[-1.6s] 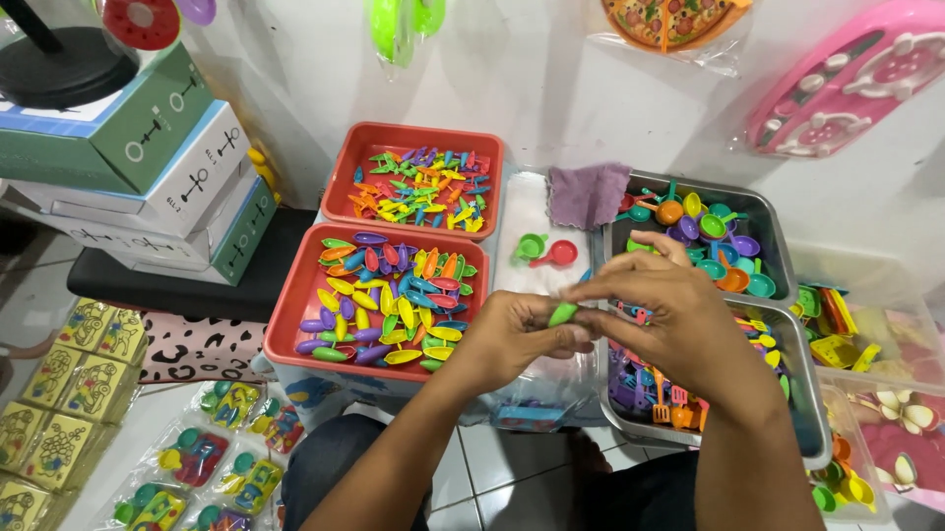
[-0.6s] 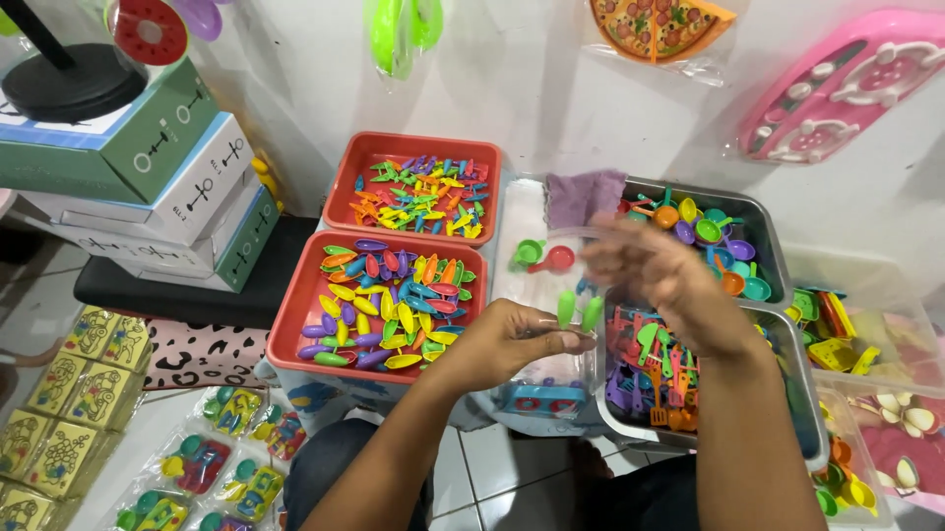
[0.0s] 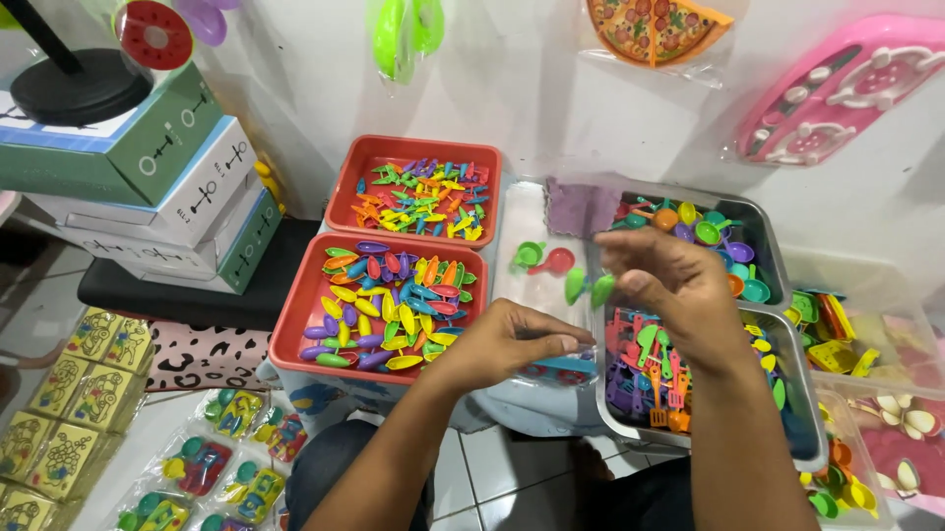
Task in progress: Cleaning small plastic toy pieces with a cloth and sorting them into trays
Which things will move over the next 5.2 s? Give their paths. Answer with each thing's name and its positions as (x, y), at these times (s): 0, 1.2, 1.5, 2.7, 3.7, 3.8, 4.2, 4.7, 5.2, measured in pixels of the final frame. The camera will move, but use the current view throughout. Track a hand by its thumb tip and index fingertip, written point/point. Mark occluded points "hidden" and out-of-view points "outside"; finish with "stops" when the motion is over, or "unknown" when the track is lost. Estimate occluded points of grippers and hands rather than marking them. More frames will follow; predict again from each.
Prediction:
clear zip bag with blue toy stove: (576, 313) (570, 296) (579, 297) (559, 267) (517, 256) (518, 257) (520, 297) stops
green two-part toy vegetable: (588, 288) (565, 308) (566, 318) (558, 311) (538, 316) (538, 316) (515, 362) (507, 361) (502, 364)
left hand: (577, 347)/(590, 336) (564, 382)/(572, 347) (563, 373)/(565, 348) (567, 358)/(574, 310) (545, 293)/(552, 262) (549, 299)/(550, 265) (525, 266)/(528, 238) (508, 251)/(525, 231) (518, 253)/(535, 237)
right hand: (617, 275)/(601, 244) (576, 309)/(569, 295) (582, 312)/(567, 293) (579, 321)/(562, 258) (566, 307)/(556, 259) (561, 305)/(557, 262) (546, 362)/(546, 334) (583, 296)/(588, 273) (578, 298)/(590, 294)

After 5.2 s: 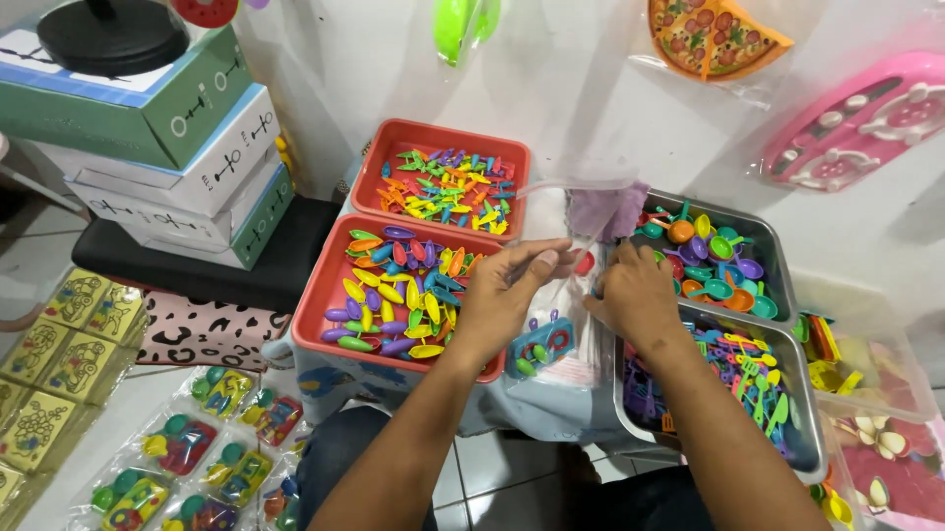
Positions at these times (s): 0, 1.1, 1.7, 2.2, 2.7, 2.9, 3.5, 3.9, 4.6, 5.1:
clear zip bag with blue toy stove: (549, 298) (542, 298) (548, 298) (556, 329) (544, 316) (538, 311) (554, 295) (573, 302) (659, 340) (646, 353)
green two-part toy vegetable: (532, 360) (529, 363) (535, 359) (548, 352) (541, 345) (534, 341) (548, 346) (548, 355) (596, 384) (598, 388)
small blue toy piece: hidden hidden hidden hidden hidden hidden hidden (698, 305) (750, 296) (694, 322)
left hand: (558, 251)/(574, 237) (543, 254)/(560, 240) (545, 249)/(556, 237) (548, 292)/(549, 305) (526, 282)/(530, 292) (516, 269)/(521, 278) (540, 255)/(552, 242) (591, 279)/(602, 264) (670, 342)/(677, 326) (661, 344)/(669, 333)
right hand: (592, 301)/(604, 299) (654, 228)/(645, 222) (624, 296)/(625, 293) outside outside/(526, 487) (534, 511)/(529, 504) (501, 523)/outside (694, 331)/(712, 302) (763, 308)/(761, 278) (715, 322)/(685, 310)

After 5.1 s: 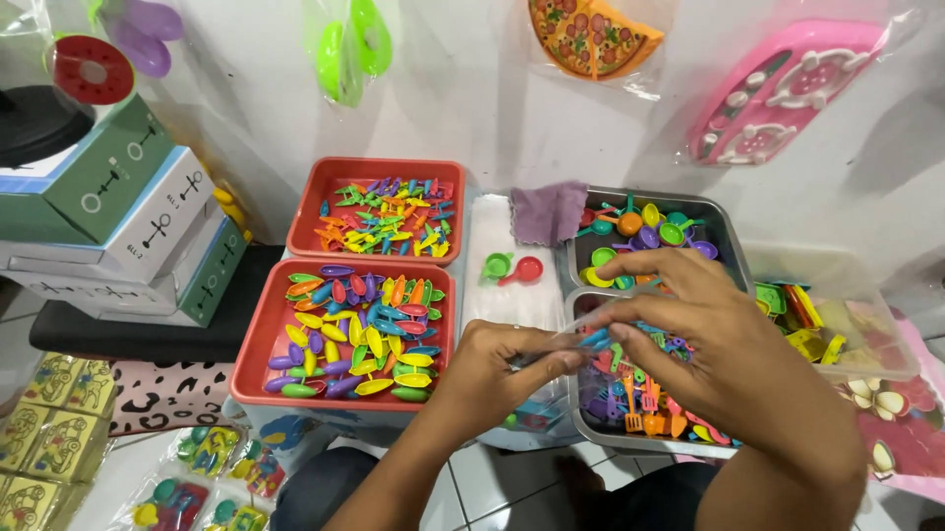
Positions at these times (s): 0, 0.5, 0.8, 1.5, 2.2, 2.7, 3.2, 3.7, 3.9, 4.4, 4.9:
clear zip bag with blue toy stove: (558, 376) (523, 324) (555, 304) (531, 310) (555, 281) (543, 277) (556, 251) (549, 258) stops
green two-part toy vegetable: (512, 420) (493, 390) (516, 362) (501, 361) (505, 333) (485, 319) (501, 313) stops
small blue toy piece: (595, 339) (540, 271) (581, 251) (549, 283) (536, 300) (541, 298) (555, 290) (548, 300) (547, 306) (549, 314) (553, 314)
left hand: (577, 363)/(586, 349) (534, 312)/(531, 287) (549, 334)/(552, 314) (532, 312)/(539, 297) (539, 341)/(532, 299) (520, 332)/(512, 276) (540, 324)/(525, 267) (541, 323)/(524, 267) (535, 322)/(520, 268) (542, 324)/(525, 271) (544, 322)/(525, 270)
right hand: (614, 337)/(586, 328) (547, 297)/(548, 278) (585, 270)/(590, 264) (532, 324)/(529, 291) (559, 303)/(551, 259) (560, 296)/(554, 267) (581, 274)/(580, 253) (566, 283)/(559, 271) (566, 279)/(559, 254) (557, 296)/(546, 253) (553, 288)/(545, 252)

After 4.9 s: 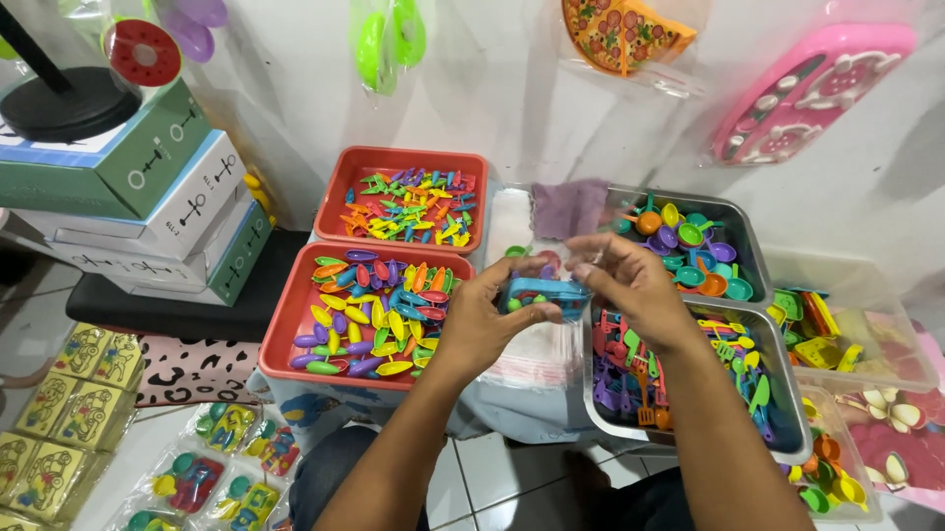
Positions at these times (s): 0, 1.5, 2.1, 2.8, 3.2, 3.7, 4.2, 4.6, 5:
clear zip bag with blue toy stove: (573, 251) (574, 243) (540, 273) (523, 274) (515, 297) (513, 303) (508, 306) (541, 319) (549, 321)
green two-part toy vegetable: (526, 302) (522, 303) (516, 334) (500, 333) (504, 369) (500, 368) (492, 370) (509, 369) (507, 369)
small blue toy piece: (571, 305) (564, 313) (551, 333) hidden hidden hidden hidden hidden hidden
green toy pot: (515, 255) (515, 255) (515, 255) (515, 255) (515, 255) (515, 255) (606, 179) (572, 242) (554, 265)
left hand: (563, 312)/(547, 261) (559, 311)/(545, 265) (526, 272)/(532, 244) (496, 255)/(506, 243) (487, 250)/(500, 233) (494, 248)/(507, 235) (517, 258)/(531, 250) (555, 294)/(561, 277) (560, 305)/(562, 287)
right hand: (572, 280)/(566, 245) (557, 301)/(560, 251) (555, 312)/(547, 295) (543, 334)/(532, 310) (542, 358)/(531, 331) (549, 257)/(541, 236) (624, 187)/(628, 172) (624, 236)/(633, 227) (593, 261)/(594, 261)

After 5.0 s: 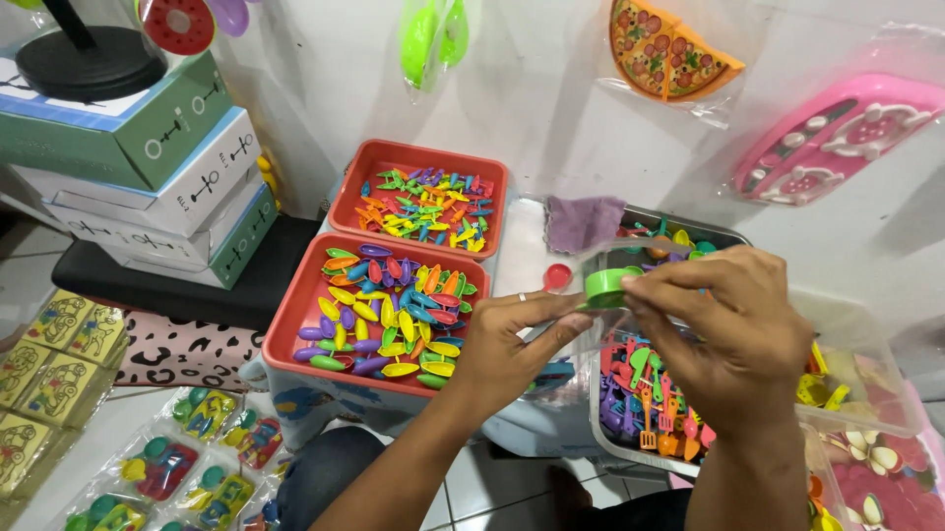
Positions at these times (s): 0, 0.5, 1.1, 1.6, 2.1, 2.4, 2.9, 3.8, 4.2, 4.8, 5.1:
clear zip bag with blue toy stove: (573, 339) (564, 345) (540, 316) (546, 320) (581, 326) (562, 305) (537, 303) (627, 355) (645, 352) (647, 345) (626, 334)
green two-part toy vegetable: (524, 385) (519, 383) (513, 382) (518, 378) (519, 356) (520, 344) (504, 333) hidden hidden hidden (560, 384)
green toy pot: (611, 288) (586, 307) (538, 299) (534, 314) (549, 334) (529, 310) (503, 295) (584, 370) (578, 368) (577, 363) (569, 341)
red toy frying pan: (557, 276) (557, 276) (557, 276) (557, 276) (557, 276) (557, 276) (603, 277) (787, 283) (750, 296) (674, 341) (625, 360)
left hand: (587, 325)/(589, 306) (594, 337)/(594, 297) (548, 284)/(550, 250) (541, 281)/(559, 267) (580, 378)/(585, 297) (553, 337)/(553, 297) (531, 308)/(536, 275) (602, 399)/(594, 362) (598, 399)/(584, 365) (594, 393)/(597, 360) (591, 362)/(596, 333)
right hand: (630, 284)/(632, 285) (609, 303)/(593, 295) (586, 275)/(587, 268) (584, 279)/(584, 274) (648, 266)/(644, 263) (663, 242)/(631, 224) (556, 294)/(552, 291) (825, 288)/(874, 286) (780, 292)/(808, 291) (745, 311)/(752, 281) (747, 269)/(767, 207)

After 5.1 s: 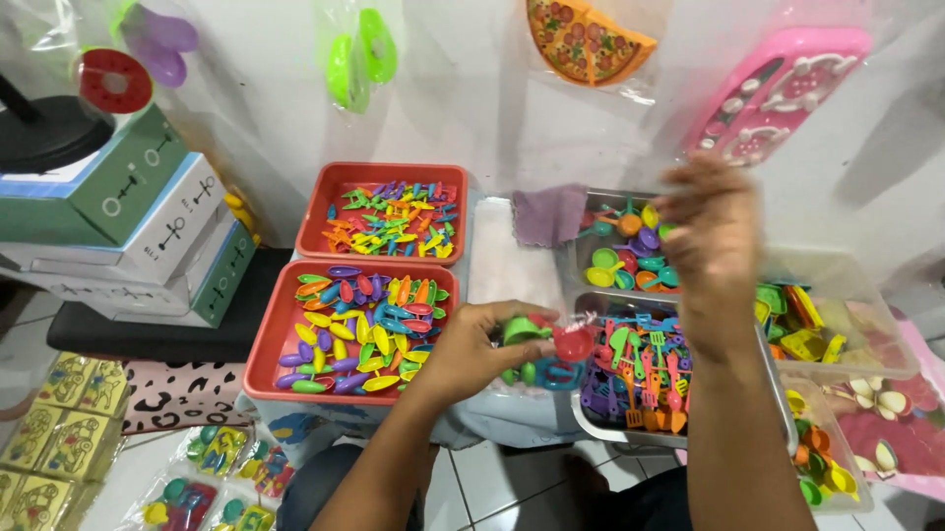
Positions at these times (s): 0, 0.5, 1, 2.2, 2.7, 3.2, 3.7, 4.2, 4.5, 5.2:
clear zip bag with blue toy stove: (576, 317) (519, 266) (512, 265) (512, 288) (533, 304) (571, 302) (529, 265) (528, 265) (530, 266) (525, 288)
green two-part toy vegetable: (518, 375) (497, 327) (493, 324) (485, 321) (515, 337) (561, 358) (518, 316) (516, 316) (522, 321) (535, 337)
small blue toy piece: hidden hidden hidden hidden hidden (603, 350) (560, 310) (553, 312) hidden hidden
green toy pot: (520, 332) (499, 292) (493, 298) (488, 298) (518, 318) (545, 307) (500, 269) (506, 262) (510, 269) (509, 296)
red toy frying pan: (573, 342) (546, 294) (538, 300) (529, 300) (562, 309) (590, 302) (543, 263) (548, 262) (549, 264) (542, 277)
left hand: (551, 348)/(555, 319) (479, 272)/(499, 256) (465, 267)/(449, 233) (465, 265)/(471, 249) (498, 308)/(479, 250) (566, 345)/(565, 312) (523, 289)/(522, 274) (523, 287)/(524, 292) (532, 297)/(522, 285) (465, 263)/(468, 261)
right hand: (668, 238)/(686, 174) (563, 268)/(557, 261) (566, 271)/(583, 233) (564, 270)/(566, 250) (579, 266)/(589, 260) (624, 228)/(624, 217) (667, 210)/(585, 216) (548, 297)/(542, 261) (543, 306)/(541, 261) (563, 311)/(551, 260)

